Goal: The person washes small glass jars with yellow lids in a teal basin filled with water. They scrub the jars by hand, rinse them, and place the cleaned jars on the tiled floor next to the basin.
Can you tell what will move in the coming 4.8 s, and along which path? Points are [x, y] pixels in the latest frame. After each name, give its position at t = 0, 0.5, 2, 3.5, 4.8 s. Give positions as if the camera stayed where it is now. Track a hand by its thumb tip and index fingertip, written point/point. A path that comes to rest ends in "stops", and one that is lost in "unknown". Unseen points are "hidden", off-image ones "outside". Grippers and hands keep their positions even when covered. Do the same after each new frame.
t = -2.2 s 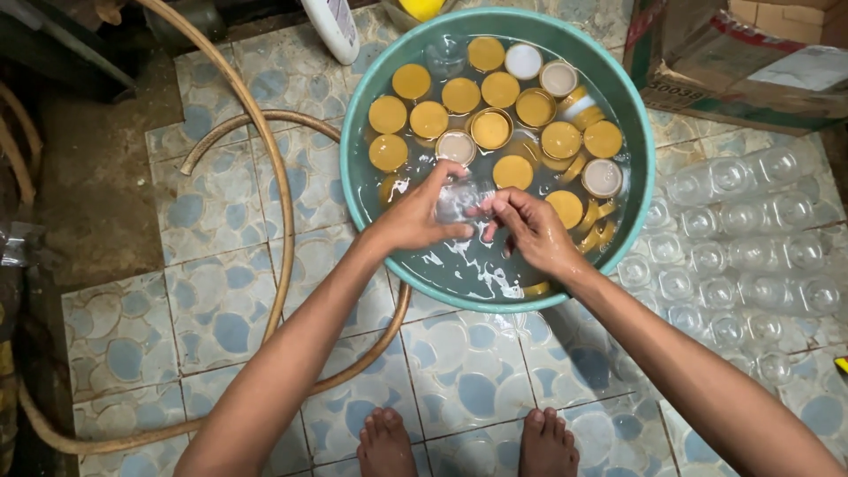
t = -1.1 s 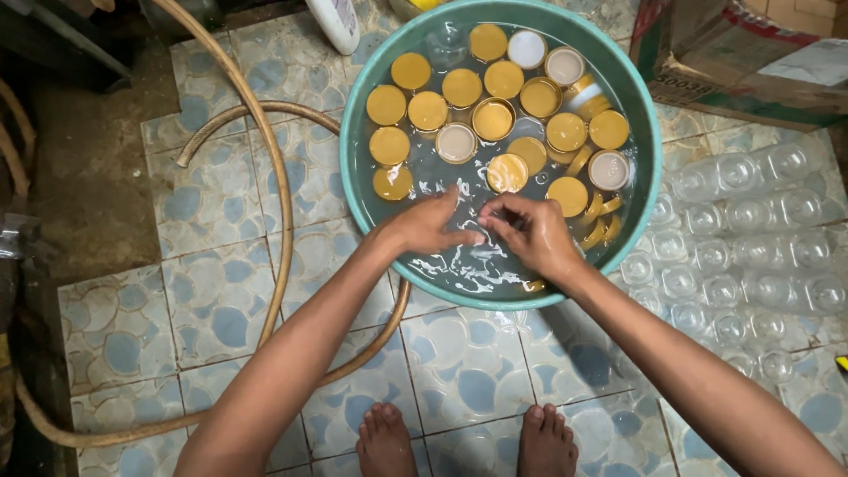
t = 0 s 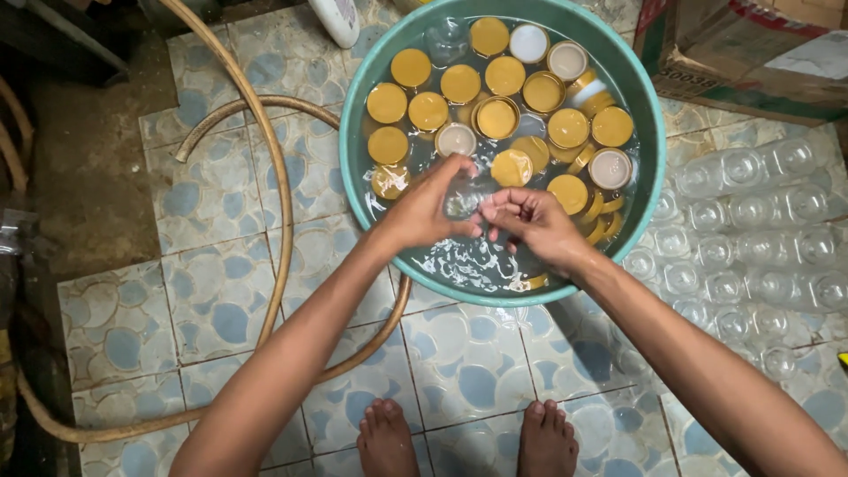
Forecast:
small clear jar: [466, 199] [467, 191] [466, 214] [468, 221] [470, 223]
left hand: [477, 240]/[476, 178] [474, 222]/[474, 171] [463, 243]/[480, 187] [466, 188]/[484, 182] [466, 197]/[480, 183]
right hand: [488, 214]/[482, 209] [500, 203]/[488, 199] [465, 247]/[452, 193] [459, 254]/[455, 200] [463, 247]/[455, 218]

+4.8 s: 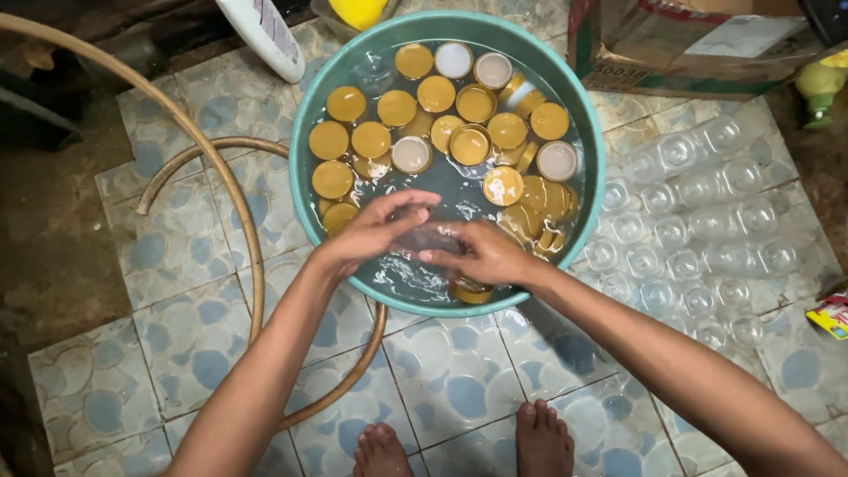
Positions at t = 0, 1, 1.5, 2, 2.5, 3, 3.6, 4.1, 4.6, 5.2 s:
small clear jar: [431, 238] [434, 232] [433, 242] [435, 246] [436, 244] [442, 234] [442, 232] [440, 225] [438, 202] [434, 225]
left hand: [422, 214]/[436, 198] [421, 196]/[434, 199] [437, 256]/[435, 217] [424, 278]/[437, 233] [424, 275]/[439, 229] [429, 266]/[445, 216] [423, 261]/[443, 211] [438, 251]/[442, 205] [452, 237]/[429, 172] [434, 264]/[441, 198]
right hand: [426, 263]/[417, 235] [429, 277]/[416, 202] [441, 268]/[432, 236] [437, 280]/[421, 244] [438, 281]/[429, 259] [427, 258]/[429, 245] [427, 255]/[419, 232] [431, 249]/[422, 226] [486, 191]/[470, 209] [455, 215]/[446, 230]

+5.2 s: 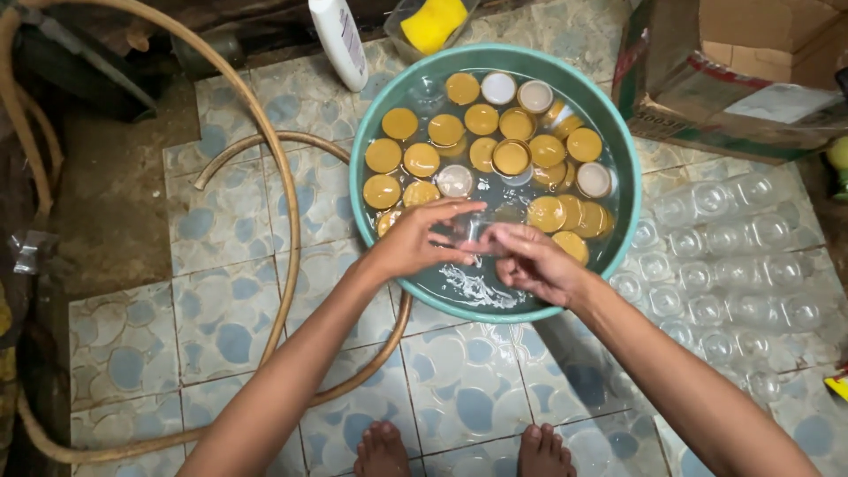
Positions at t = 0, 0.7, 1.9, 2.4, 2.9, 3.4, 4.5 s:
small clear jar: [477, 232] [469, 244] [483, 226] [507, 232] [509, 243] [505, 248] [486, 252]
left hand: [473, 267]/[488, 207] [472, 264]/[480, 220] [474, 254]/[472, 200] [521, 266]/[518, 186] [507, 275]/[528, 214] [505, 275]/[526, 214] [480, 270]/[491, 240]
right hand: [496, 226]/[485, 239] [478, 242]/[474, 247] [484, 251]/[476, 218] [544, 206]/[500, 214] [549, 227]/[496, 229] [543, 231]/[491, 226] [487, 231]/[478, 248]

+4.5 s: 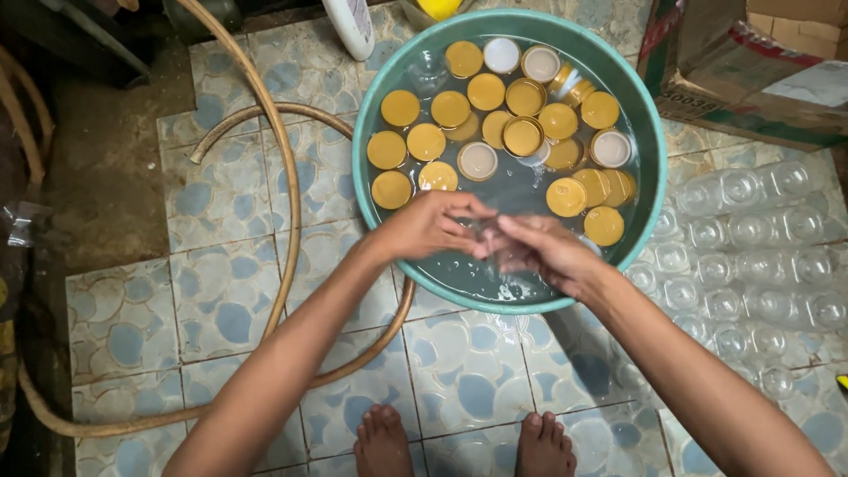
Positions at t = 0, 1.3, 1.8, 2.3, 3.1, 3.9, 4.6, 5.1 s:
small clear jar: [493, 238] [478, 235] [480, 244] [485, 244] [468, 248] [503, 174] [483, 213] [478, 236]
left hand: [486, 258]/[499, 226] [458, 264]/[465, 237] [477, 274]/[489, 223] [502, 273]/[493, 233] [495, 209]/[470, 210] [525, 213]/[516, 138] [480, 240]/[486, 203] [479, 270]/[486, 222]
right hand: [495, 216]/[484, 233] [484, 270]/[491, 267] [470, 272]/[464, 252] [486, 241]/[474, 258] [463, 263]/[482, 276] [541, 190]/[522, 199] [518, 217]/[513, 218] [485, 248]/[481, 252]

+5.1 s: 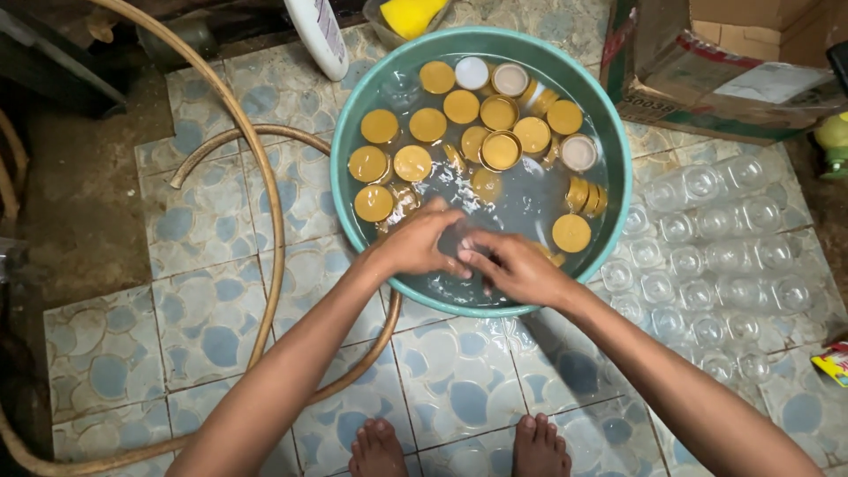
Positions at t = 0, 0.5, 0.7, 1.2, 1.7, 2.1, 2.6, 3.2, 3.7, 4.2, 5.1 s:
small clear jar: [458, 244] [465, 198] [475, 187] [484, 188] [500, 184] [485, 199] [487, 202] [493, 199] [504, 202] [498, 208] [500, 218]
left hand: [462, 277]/[466, 230] [468, 237]/[463, 169] [495, 228]/[482, 150] [501, 226]/[490, 140] [505, 230]/[491, 141] [506, 219]/[481, 161] [492, 196]/[476, 165] [465, 168]/[493, 172] [461, 175]/[478, 200] [468, 183]/[487, 179] [463, 187]/[492, 182]
right hand: [465, 255]/[462, 259] [510, 210]/[515, 201] [508, 206]/[521, 191] [497, 224]/[530, 163] [528, 208]/[550, 164] [519, 220]/[527, 171] [513, 211]/[520, 170] [483, 225]/[528, 155] [493, 218]/[531, 182] [504, 223]/[507, 178] [518, 220]/[520, 183]

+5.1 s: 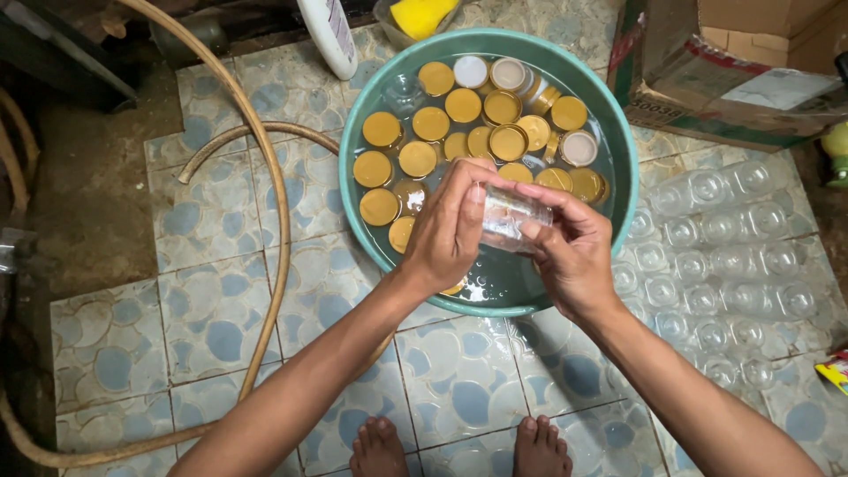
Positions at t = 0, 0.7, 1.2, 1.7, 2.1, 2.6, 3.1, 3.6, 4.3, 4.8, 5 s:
small clear jar: [509, 219] [470, 216] [456, 223] [456, 231] [457, 224] [469, 230] [466, 230] [472, 236] [475, 241] stops
left hand: [474, 186]/[503, 183] [458, 148]/[476, 182] [453, 148]/[460, 185] [462, 167]/[465, 196] [460, 156]/[462, 185] [479, 162]/[476, 187] [465, 163]/[472, 191] [473, 185]/[480, 200] [479, 183]/[488, 195] [496, 206]/[487, 201] [497, 208]/[486, 201]
right hand: [526, 221]/[529, 185] [495, 224]/[496, 210] [487, 227]/[483, 225] [538, 188]/[537, 184] [492, 228]/[491, 230] [499, 224]/[501, 225] [496, 233]/[503, 228] [499, 233]/[504, 236] [495, 230]/[499, 236] [499, 224]/[502, 230] [499, 219]/[502, 228]

